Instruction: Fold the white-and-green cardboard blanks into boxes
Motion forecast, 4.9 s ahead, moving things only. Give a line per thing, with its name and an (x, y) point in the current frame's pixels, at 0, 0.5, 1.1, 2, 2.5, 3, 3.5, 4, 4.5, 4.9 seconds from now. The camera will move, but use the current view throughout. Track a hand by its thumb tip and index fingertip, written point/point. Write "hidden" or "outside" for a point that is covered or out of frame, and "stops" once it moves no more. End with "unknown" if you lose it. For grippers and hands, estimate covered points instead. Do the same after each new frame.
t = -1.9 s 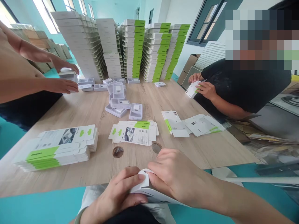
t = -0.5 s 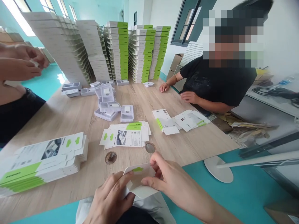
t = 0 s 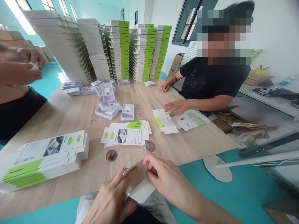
white-and-green cardboard box: (139, 182) (137, 178) (133, 174) (130, 165) (123, 149) (119, 151) (117, 147) (119, 146) (120, 148) (120, 149)
left hand: (122, 197)/(139, 168) (124, 191)/(136, 165) (125, 186)/(140, 158) (133, 174)/(132, 159) (118, 146)/(119, 146) (116, 145)/(108, 143) (113, 140)/(110, 141) (114, 139)/(111, 139) (115, 142)/(118, 137) (118, 143)/(118, 140)
right hand: (153, 170)/(145, 168) (143, 168)/(143, 165) (141, 157)/(138, 167) (141, 150)/(145, 160) (134, 142)/(135, 152) (132, 145)/(134, 144) (130, 144)/(132, 136) (132, 140)/(130, 137) (127, 141)/(125, 140) (130, 141)/(127, 142)

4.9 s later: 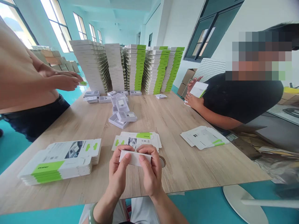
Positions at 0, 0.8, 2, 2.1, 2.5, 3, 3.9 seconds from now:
white-and-green cardboard box: (135, 159) (129, 162) (174, 141) stops
white-and-green cardboard box: (134, 140) (134, 140) (136, 149) (135, 152) (135, 145) (128, 160) (140, 169)
left hand: (131, 152)/(131, 150) (126, 144)/(117, 146) (125, 159)/(130, 155) (126, 162)/(131, 157) (128, 159)/(117, 144) (121, 155)/(124, 146) (135, 160)/(132, 154)
right hand: (143, 153)/(139, 153) (137, 156)/(132, 149) (154, 146)/(151, 143) (150, 145)/(148, 143) (147, 146)/(147, 149) (141, 191)/(137, 185) (143, 158)/(140, 151)

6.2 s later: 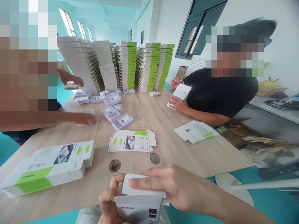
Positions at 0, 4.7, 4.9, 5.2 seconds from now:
white-and-green cardboard box: (140, 200) (139, 166) (139, 162) (139, 165)
right hand: (149, 189)/(126, 183) (136, 176)/(153, 165) (150, 157)/(152, 165) (155, 168)/(145, 156)

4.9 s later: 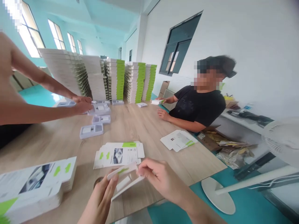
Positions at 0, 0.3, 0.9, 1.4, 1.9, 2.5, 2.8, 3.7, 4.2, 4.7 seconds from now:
white-and-green cardboard box: (125, 179) (125, 181) (124, 177) (121, 174) (118, 170) stops
left hand: (111, 178)/(116, 172) (118, 173)/(126, 169) (127, 165)/(129, 175) (111, 165)/(118, 163) (118, 174)/(116, 165) (126, 173)/(116, 167) (124, 169)/(116, 168) (107, 165)/(115, 161) (108, 164)/(109, 164) (105, 167)/(113, 166)
right hand: (136, 171)/(138, 180) (140, 183)/(131, 171) (136, 176)/(128, 171) (132, 160)/(137, 179) (125, 158)/(129, 170) (127, 158)/(131, 159) (126, 159)/(131, 158) (128, 161)/(127, 159) (127, 162)/(127, 161) (129, 157)/(125, 162)

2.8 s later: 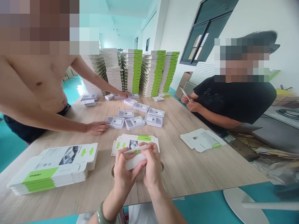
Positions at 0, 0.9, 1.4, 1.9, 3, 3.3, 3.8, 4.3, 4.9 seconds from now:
white-and-green cardboard box: (136, 158) (136, 159) (135, 159) (136, 159) (127, 171) (134, 169) (138, 162) (133, 161) (177, 147)
left hand: (141, 159)/(133, 157) (124, 154)/(132, 151) (126, 153)/(127, 153) (123, 155)/(130, 154) (127, 148)/(123, 143) (129, 151)/(119, 140) (140, 170)/(139, 169) (133, 164)/(135, 163) (132, 156)/(135, 148)
right hand: (143, 150)/(147, 150) (145, 152)/(144, 151) (144, 154)/(143, 153) (146, 149)/(142, 153) (138, 156)/(139, 141) (145, 148)/(143, 139) (150, 142)/(145, 137) (142, 153)/(144, 144) (182, 144)/(184, 145)

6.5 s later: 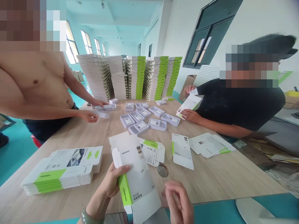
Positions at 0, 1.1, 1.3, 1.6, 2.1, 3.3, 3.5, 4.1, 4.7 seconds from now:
white-and-green cardboard box: (134, 176) (146, 172) (149, 182) (153, 192) (154, 200) hidden hidden (151, 201) (145, 197)
left hand: (131, 164)/(133, 159) (137, 171)/(122, 149) (136, 181)/(128, 157) (137, 198)/(128, 183) (131, 188)/(124, 184) outside/(140, 204) (136, 221)/(132, 193) (148, 219)/(161, 200) (149, 210)/(158, 194)

